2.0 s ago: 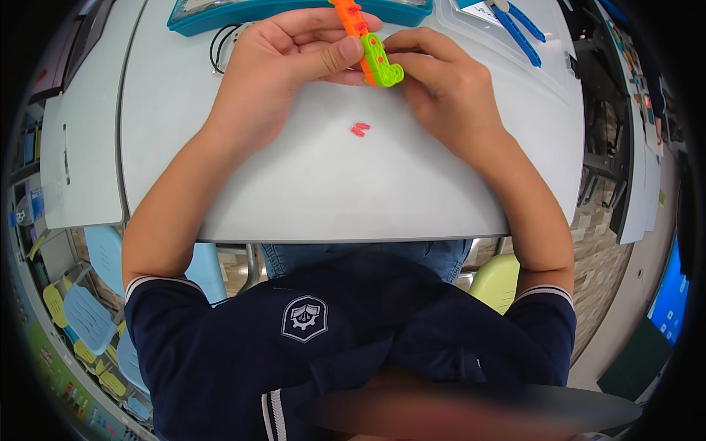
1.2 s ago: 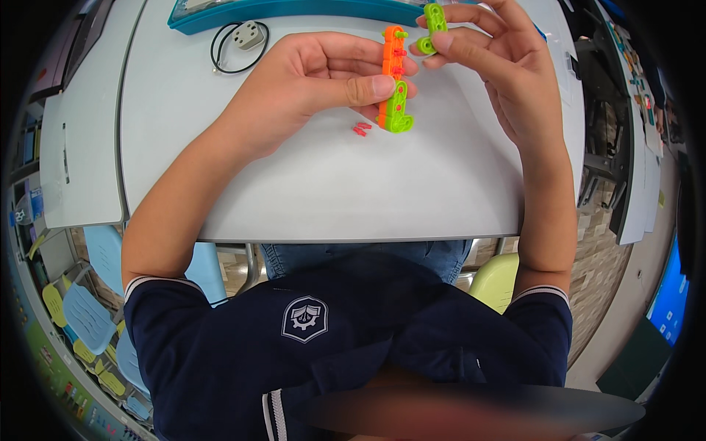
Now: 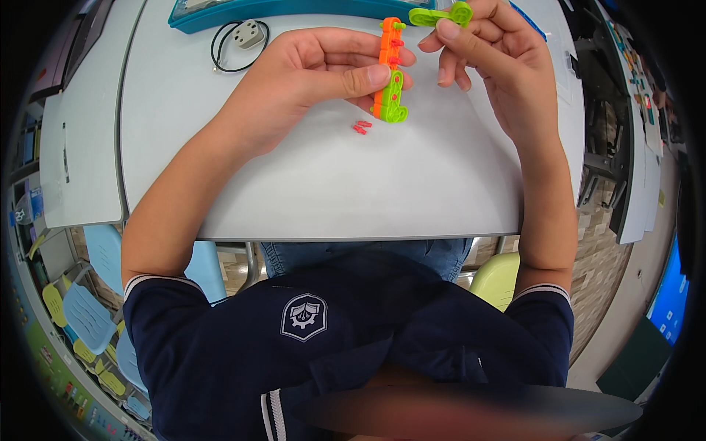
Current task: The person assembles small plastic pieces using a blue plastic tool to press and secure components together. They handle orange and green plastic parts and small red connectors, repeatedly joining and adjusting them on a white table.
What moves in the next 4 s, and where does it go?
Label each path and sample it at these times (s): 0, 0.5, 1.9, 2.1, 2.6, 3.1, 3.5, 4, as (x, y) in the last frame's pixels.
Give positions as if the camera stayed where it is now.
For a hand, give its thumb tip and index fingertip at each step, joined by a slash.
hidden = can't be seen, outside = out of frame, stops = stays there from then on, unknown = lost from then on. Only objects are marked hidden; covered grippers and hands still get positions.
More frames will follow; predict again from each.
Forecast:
orange beam with green bracket and pins: (388, 67) (387, 66) (391, 80) (393, 80) (378, 79) (376, 79) (373, 75) (370, 82)
green L-shaped piece: (441, 15) (460, 33) (416, 59) (415, 61) (399, 57) (395, 56) (395, 49) (395, 55)
left hand: (393, 72)/(409, 60) (387, 71)/(406, 61) (397, 91)/(407, 73) (393, 93)/(409, 72) (402, 92)/(409, 76) (395, 89)/(406, 76) (399, 83)/(407, 71) (374, 34)/(403, 65)
right hand: (444, 32)/(446, 23) (443, 42)/(476, 57) (431, 47)/(416, 40) (424, 49)/(411, 45) (416, 50)/(418, 55) (418, 49)/(413, 52) (429, 47)/(414, 37) (419, 50)/(414, 46)

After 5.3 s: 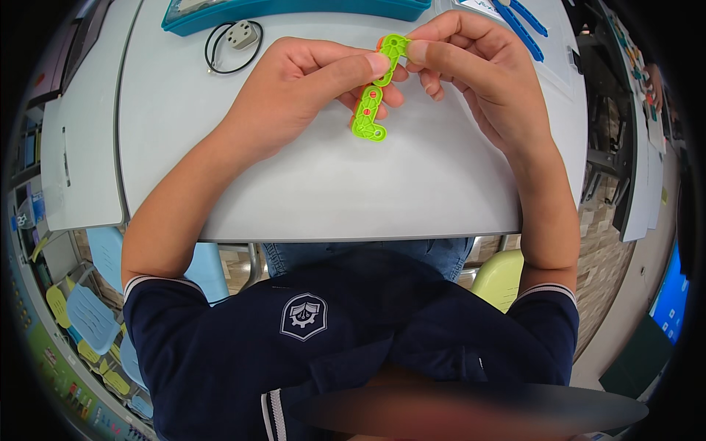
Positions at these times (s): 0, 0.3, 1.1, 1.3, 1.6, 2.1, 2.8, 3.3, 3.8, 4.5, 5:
orange beam with green bracket and pins: (370, 88) (369, 88) (366, 87) (366, 73) (382, 79) (331, 13) (337, 19) (340, 26) (359, 43) (348, 103) (340, 113)
green L-shaped piece: (390, 55) (389, 55) (385, 59) (394, 49) (405, 56) hidden hidden (337, 6) (368, 17) (377, 84) (376, 95)
small red connector pin: (360, 123) (360, 123) (360, 123) (360, 123) (360, 123) (360, 123) (374, 93) (384, 72) (397, 77) stops
left hand: (379, 60)/(396, 79) (378, 59)/(395, 79) (365, 37)/(397, 74) (353, 27)/(400, 59) (372, 47)/(401, 60) outside (323, 6)/outside (325, 11)/(352, 5) (353, 34)/(376, 27) (376, 35)/(394, 82) (378, 33)/(391, 94)
right hand: (421, 48)/(411, 47) (417, 50)/(409, 47) (418, 50)/(407, 46) (411, 46)/(408, 37) (411, 45)/(409, 35) (374, 110)/(379, 78) (378, 97)/(380, 86) (397, 78)/(395, 67) (416, 44)/(416, 34) (397, 86)/(393, 98) (402, 101)/(404, 105)

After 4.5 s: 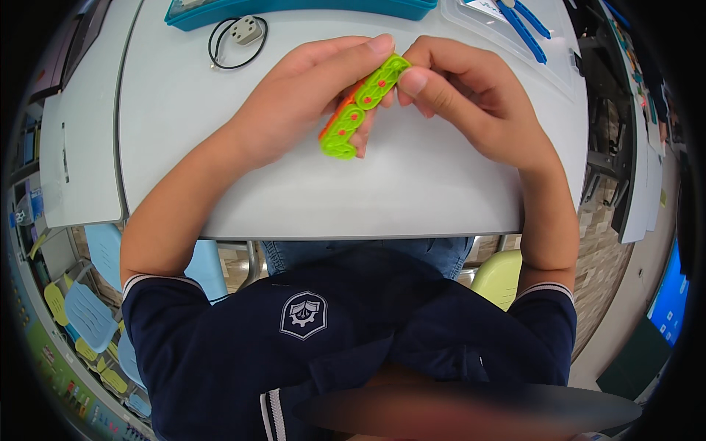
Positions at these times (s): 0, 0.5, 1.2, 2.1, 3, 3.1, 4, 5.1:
orange beam with green bracket and pins: (353, 100) (345, 110) (342, 92) (357, 52) (363, 67) (361, 64) (368, 47) (368, 47)
green L-shaped piece: (383, 82) (381, 92) (374, 82) (388, 48) (397, 59) (395, 56) (395, 39) (398, 37)
blue plastic pliers: (516, 17) (516, 17) (516, 17) (516, 17) (516, 17) (516, 17) (554, 18) (515, 26)
left hand: (383, 33)/(399, 81) (385, 31)/(397, 92) (385, 37)/(386, 86) (372, 70)/(381, 45) (376, 80)/(378, 52) (374, 78)/(377, 50) (382, 57)/(390, 52) (392, 49)/(391, 52)
right hand: (403, 83)/(397, 96) (407, 99)/(408, 103) (388, 81)/(378, 65) (414, 51)/(395, 32) (426, 51)/(414, 52) (427, 49)/(413, 50) outside (570, 23)/outside

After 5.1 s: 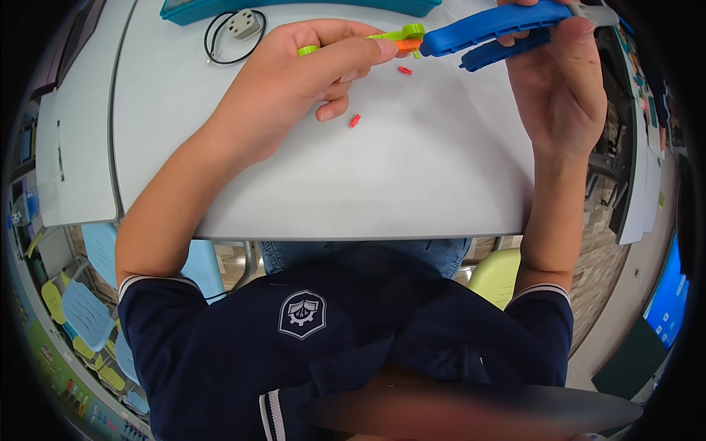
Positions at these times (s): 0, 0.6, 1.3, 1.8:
orange beam with green bracket and pins: (370, 43) (366, 44) (328, 4) (291, 23)
blue plastic pliers: (524, 26) (526, 51) (482, 32) (464, 37)
left hand: (395, 46)/(393, 49) (391, 41)/(387, 68) outside/(362, 2) outside/(365, 2)
right hand: (581, 27)/outside (515, 42)/(525, 17) (483, 6)/outside (455, 29)/outside

